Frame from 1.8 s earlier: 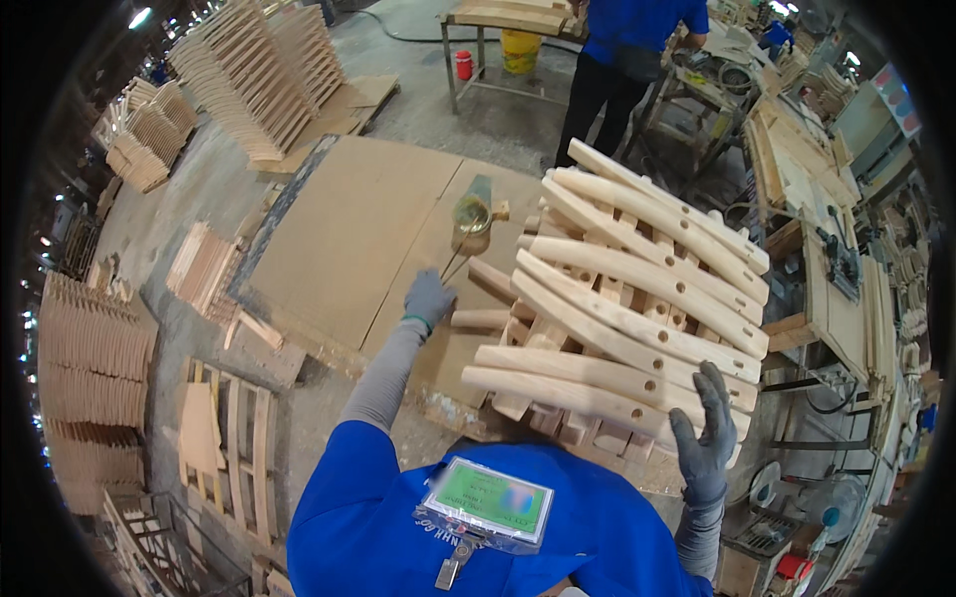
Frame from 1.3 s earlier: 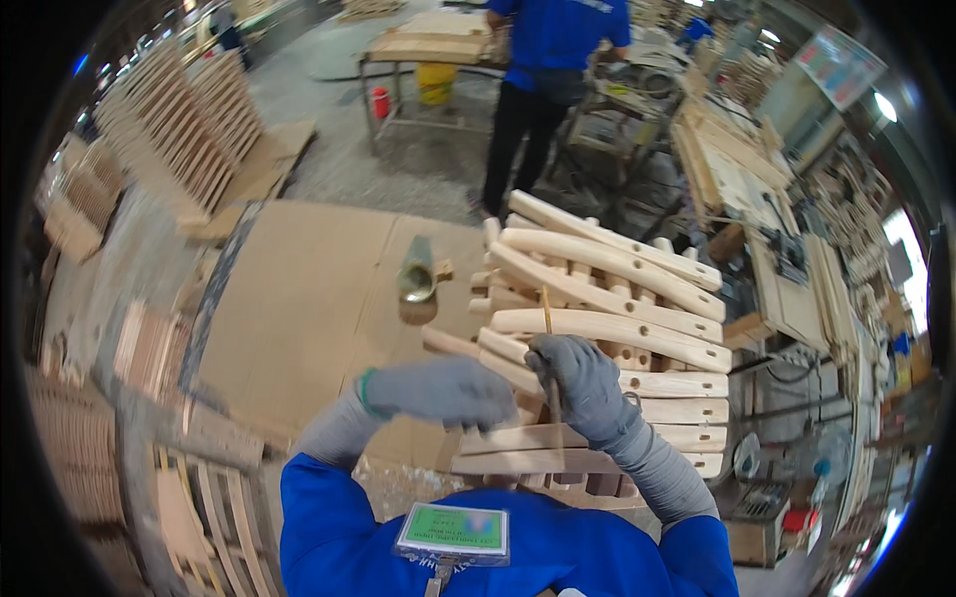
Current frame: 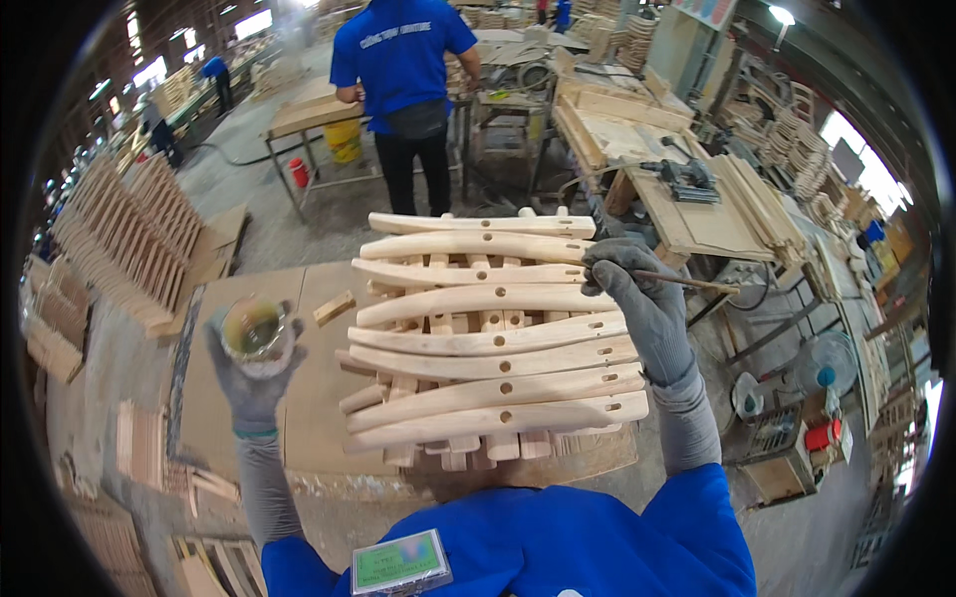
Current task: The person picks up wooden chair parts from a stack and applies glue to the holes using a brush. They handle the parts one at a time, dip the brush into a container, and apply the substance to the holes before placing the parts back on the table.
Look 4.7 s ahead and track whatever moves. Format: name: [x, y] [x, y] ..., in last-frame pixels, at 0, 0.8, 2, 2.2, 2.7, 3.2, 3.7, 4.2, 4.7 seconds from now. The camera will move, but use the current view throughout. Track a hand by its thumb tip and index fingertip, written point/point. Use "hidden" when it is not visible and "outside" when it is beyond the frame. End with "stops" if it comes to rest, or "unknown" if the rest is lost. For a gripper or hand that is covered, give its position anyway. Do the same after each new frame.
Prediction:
plastic glue container: [255, 334] [471, 304] [423, 191] [427, 202] [424, 205] [429, 198] [443, 206] [432, 204] [426, 216]
thin wooden glue brush: [657, 276] [638, 320] [515, 172] [505, 175] [493, 184] [521, 179] [587, 240] [524, 188] [491, 196]
left hand: [220, 328]/[262, 296] [430, 283]/[457, 241] [398, 179]/[423, 173] [404, 189]/[426, 184] [405, 192]/[428, 188] [402, 185]/[428, 177] [389, 196]/[431, 169] [406, 193]/[430, 186] [406, 203]/[428, 197]
right hand: [602, 272]/[595, 262] [579, 325]/[582, 305] [500, 176]/[507, 182] [488, 182]/[497, 186] [478, 200]/[489, 190] [512, 181]/[515, 180] [561, 257]/[570, 235] [519, 174]/[521, 182] [476, 212]/[487, 210]

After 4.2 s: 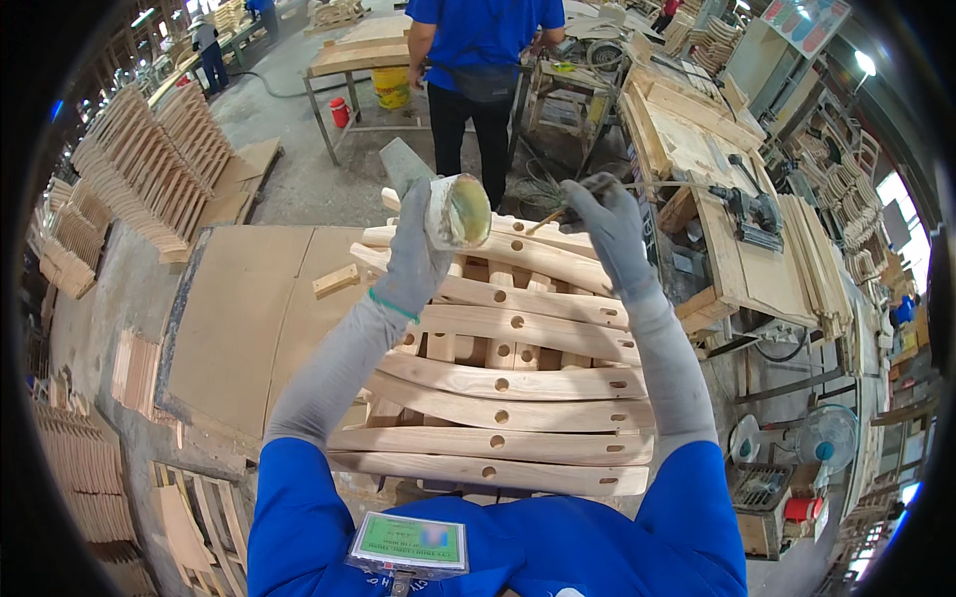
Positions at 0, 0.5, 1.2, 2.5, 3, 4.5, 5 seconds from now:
plastic glue container: [447, 206] [444, 212] [481, 248] [553, 227] [463, 197] [488, 210] [537, 277]
thin wooden glue brush: [571, 204] [529, 200] [642, 273] [688, 378] [657, 228] [669, 242] [684, 401]
left hand: [417, 185]/[451, 179] [421, 190]/[450, 186] [436, 212]/[474, 193] [487, 189]/[546, 169] [442, 176]/[466, 172] [450, 183]/[499, 176] [496, 254]/[533, 192]
right hand: [568, 186]/[569, 194] [506, 216]/[520, 213] [570, 266]/[577, 247] [672, 367]/[689, 357] [657, 215]/[657, 218] [675, 243]/[678, 236] [661, 400]/[677, 383]

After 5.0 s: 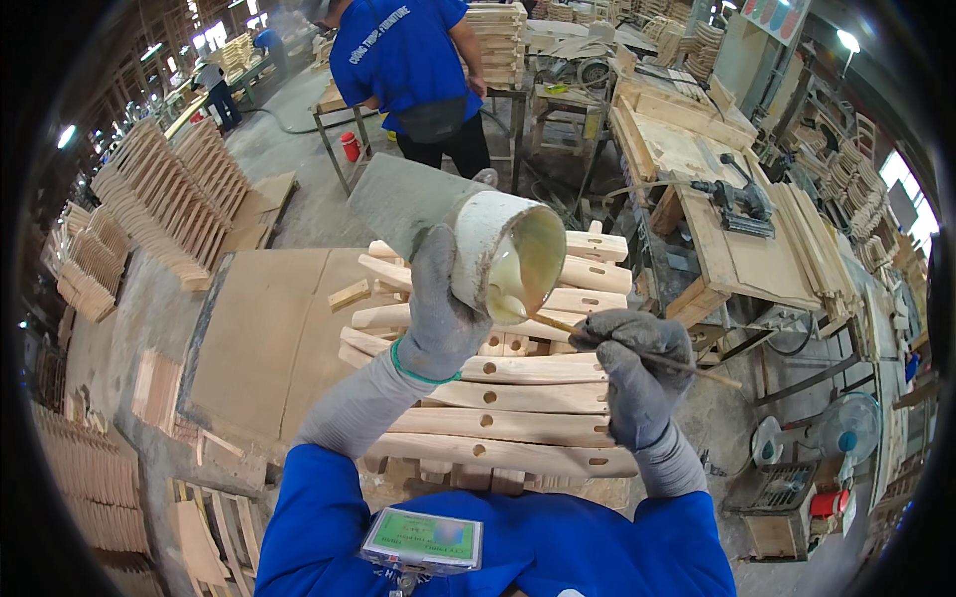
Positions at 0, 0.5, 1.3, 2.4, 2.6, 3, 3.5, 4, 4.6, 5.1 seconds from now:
plastic glue container: [485, 249] [444, 228] [442, 234] [387, 376] [363, 374] [365, 356] [329, 357] [330, 360] [333, 378] [336, 396]
thin wooden glue brush: [630, 349] [645, 244] [615, 239] [519, 424] [485, 461] [489, 409] [507, 240] [502, 233] [537, 298] [455, 464]
left hand: [445, 230]/[481, 186] [417, 211]/[448, 204] [417, 218]/[444, 211] [332, 374]/[372, 324] [312, 377]/[348, 329] [309, 351]/[352, 317] [298, 365]/[307, 332] [347, 371]/[299, 336] [291, 374]/[323, 339] [278, 412]/[318, 343]
right hand: [607, 349]/[621, 333] [630, 236]/[636, 243] [602, 236]/[615, 238] [488, 423]/[495, 406] [503, 487]/[508, 474] [512, 397]/[519, 385] [487, 260]/[500, 253] [477, 255]/[495, 252] [515, 304]/[515, 298] [455, 477]/[447, 465]

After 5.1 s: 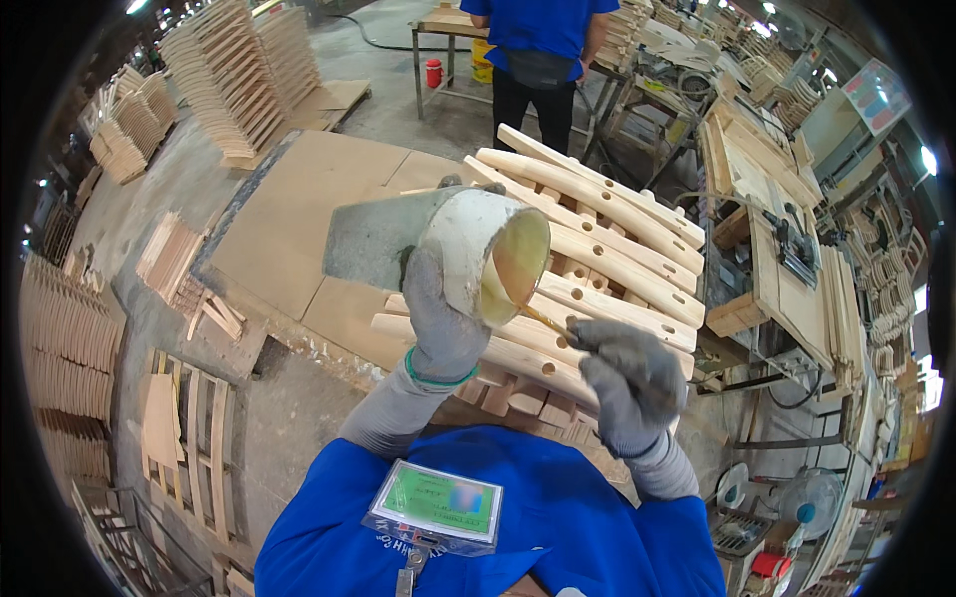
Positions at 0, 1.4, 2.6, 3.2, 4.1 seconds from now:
plastic glue container: [471, 254] [451, 237] [496, 258] [458, 247] [532, 274]
thin wooden glue brush: [597, 349] [630, 210] [626, 365] [622, 258] [694, 338]
left hand: [400, 248]/[462, 197] [403, 226]/[441, 199] [426, 247]/[486, 210] [424, 250]/[439, 210] [474, 256]/[521, 226]
right hand: [587, 366]/[592, 346] [607, 218]/[619, 221] [618, 372]/[643, 358] [599, 260]/[609, 266] [640, 324]/[656, 312]

